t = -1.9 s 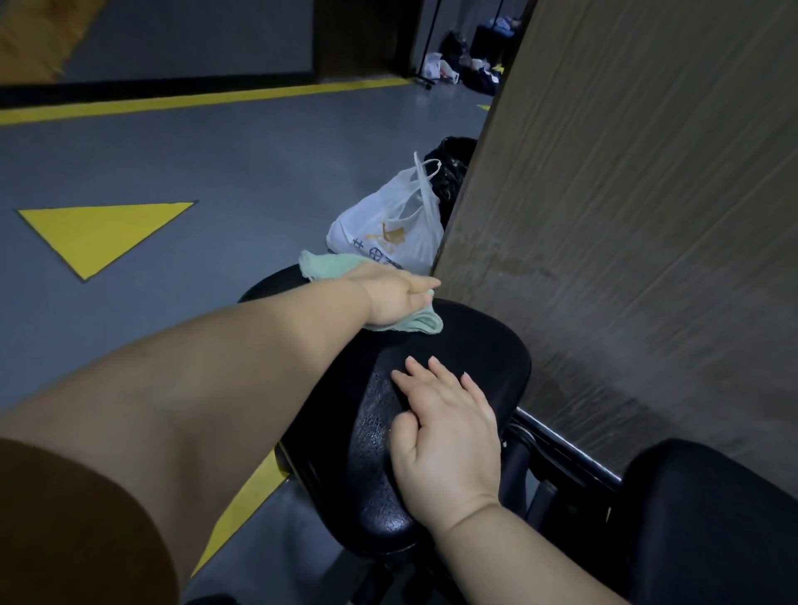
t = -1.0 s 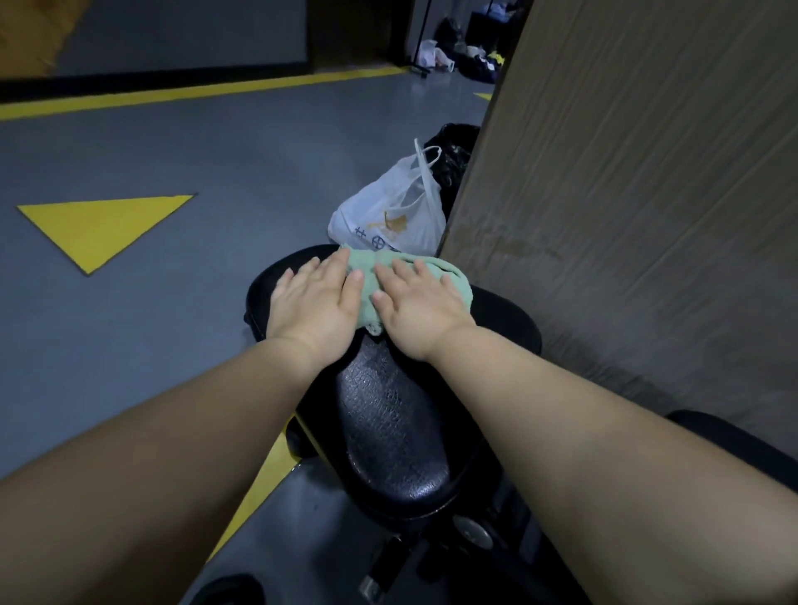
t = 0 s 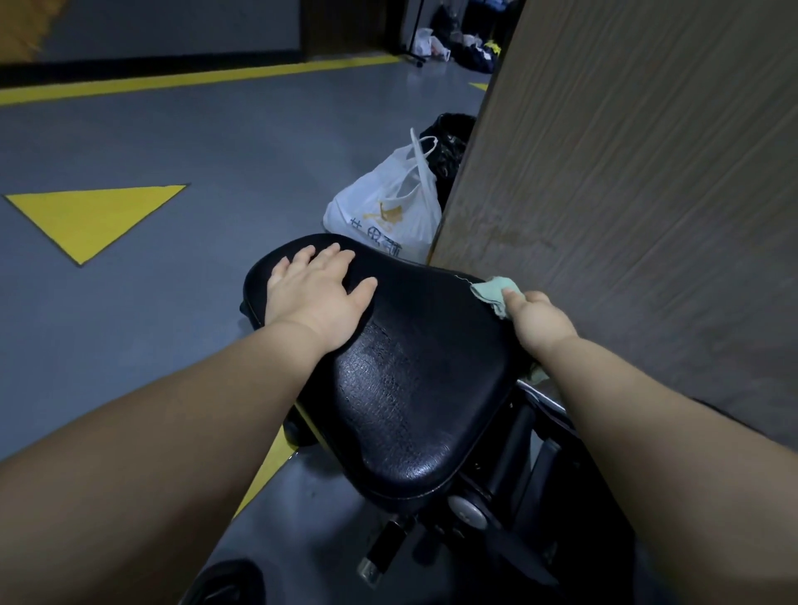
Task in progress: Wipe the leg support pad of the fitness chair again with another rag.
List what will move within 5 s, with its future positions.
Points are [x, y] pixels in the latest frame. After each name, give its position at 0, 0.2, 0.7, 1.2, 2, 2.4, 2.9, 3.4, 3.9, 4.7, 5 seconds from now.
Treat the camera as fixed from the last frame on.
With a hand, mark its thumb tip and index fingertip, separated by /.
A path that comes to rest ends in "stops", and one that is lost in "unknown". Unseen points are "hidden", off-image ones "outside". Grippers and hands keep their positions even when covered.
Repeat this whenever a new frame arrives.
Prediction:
green rag: [499, 296] [513, 311] [521, 342] [490, 410] [508, 341] [470, 385] [512, 320] [461, 428] [498, 313] [470, 291] [430, 349]
left hand: [369, 274]/[349, 245] [369, 273]/[348, 245] [368, 273]/[347, 244] [369, 272]/[347, 245] [369, 274]/[348, 244] [369, 274]/[347, 245] [369, 274]/[348, 246] [405, 359]/[418, 334] [395, 374]/[384, 326] [381, 374]/[376, 321] [375, 371]/[364, 314]
right hand: [508, 285]/[521, 296] [525, 304]/[533, 323] [529, 366]/[541, 360] [465, 422]/[502, 395] [488, 350]/[514, 345] [450, 399]/[503, 365] [507, 328]/[524, 314] [405, 456]/[431, 396] [469, 306]/[475, 285] [455, 287]/[454, 269] [391, 380]/[391, 344]

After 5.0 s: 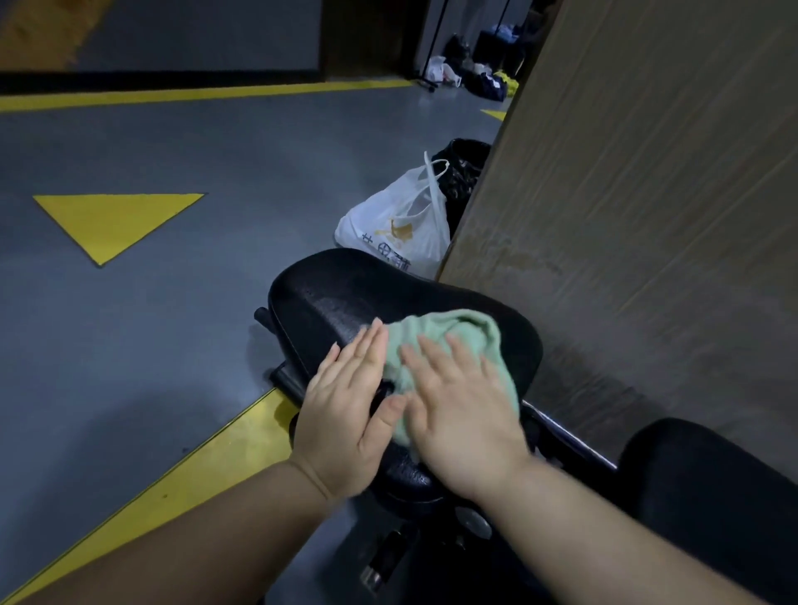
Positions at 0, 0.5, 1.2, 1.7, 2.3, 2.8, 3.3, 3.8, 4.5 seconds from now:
green rag: [446, 362] [455, 313] [387, 410] [372, 371] [366, 355] [330, 274] [386, 317] [374, 285] [342, 271]
left hand: [398, 379]/[386, 326] [394, 379]/[376, 322] [381, 366]/[401, 323] [418, 378]/[411, 319] [408, 375]/[403, 321] [350, 259]/[334, 237] [415, 319]/[424, 286] [405, 282]/[404, 255] [377, 260]/[356, 238]
right hand: [410, 389]/[408, 356] [444, 322]/[438, 293] [385, 393]/[349, 352] [448, 366]/[434, 335] [457, 366]/[435, 339] [461, 377]/[433, 338] [465, 378]/[438, 340] [466, 377]/[442, 344] [473, 381]/[445, 357]

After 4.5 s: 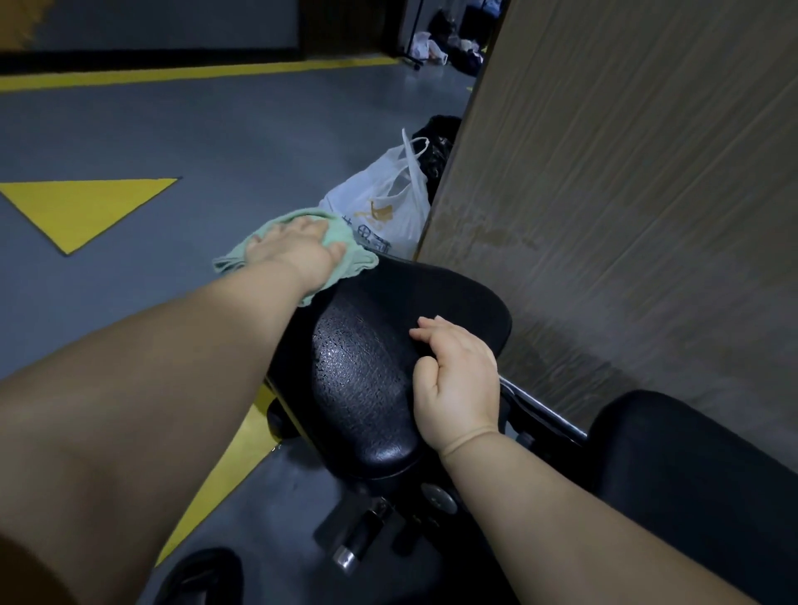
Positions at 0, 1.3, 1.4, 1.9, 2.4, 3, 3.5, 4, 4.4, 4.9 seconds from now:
green rag: [305, 250] outside outside outside outside outside outside outside outside outside
left hand: [340, 237]/[320, 215] outside outside/[700, 598] outside outside outside outside outside outside outside
right hand: [432, 357]/[407, 334] outside outside outside outside outside outside outside outside outside

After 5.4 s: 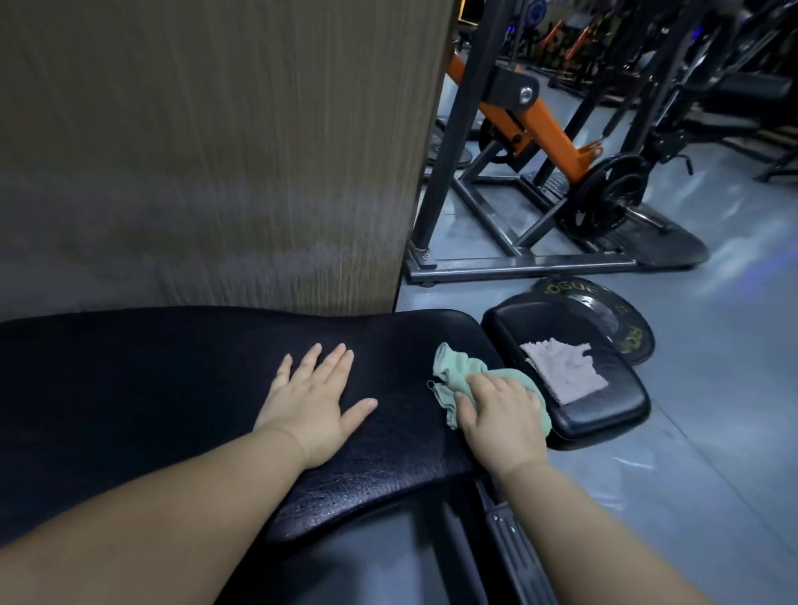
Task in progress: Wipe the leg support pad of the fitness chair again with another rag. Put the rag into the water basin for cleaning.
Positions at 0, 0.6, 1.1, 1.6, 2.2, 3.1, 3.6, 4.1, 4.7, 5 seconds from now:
green rag: [484, 387] [587, 307] [573, 353] [551, 362] [418, 402] [367, 467] [592, 576] outside outside outside
left hand: [372, 393]/[349, 345] [468, 426]/[451, 371] [467, 426]/[451, 370] [463, 418]/[451, 379] [383, 443]/[377, 410] [360, 441]/[359, 408] [590, 533]/[587, 543] outside outside outside
right hand: [459, 395]/[467, 406] [599, 304]/[596, 330] [520, 373]/[555, 355] [538, 396]/[542, 370] [428, 439]/[424, 400] [377, 464]/[399, 459] [600, 589]/[627, 567] outside outside outside

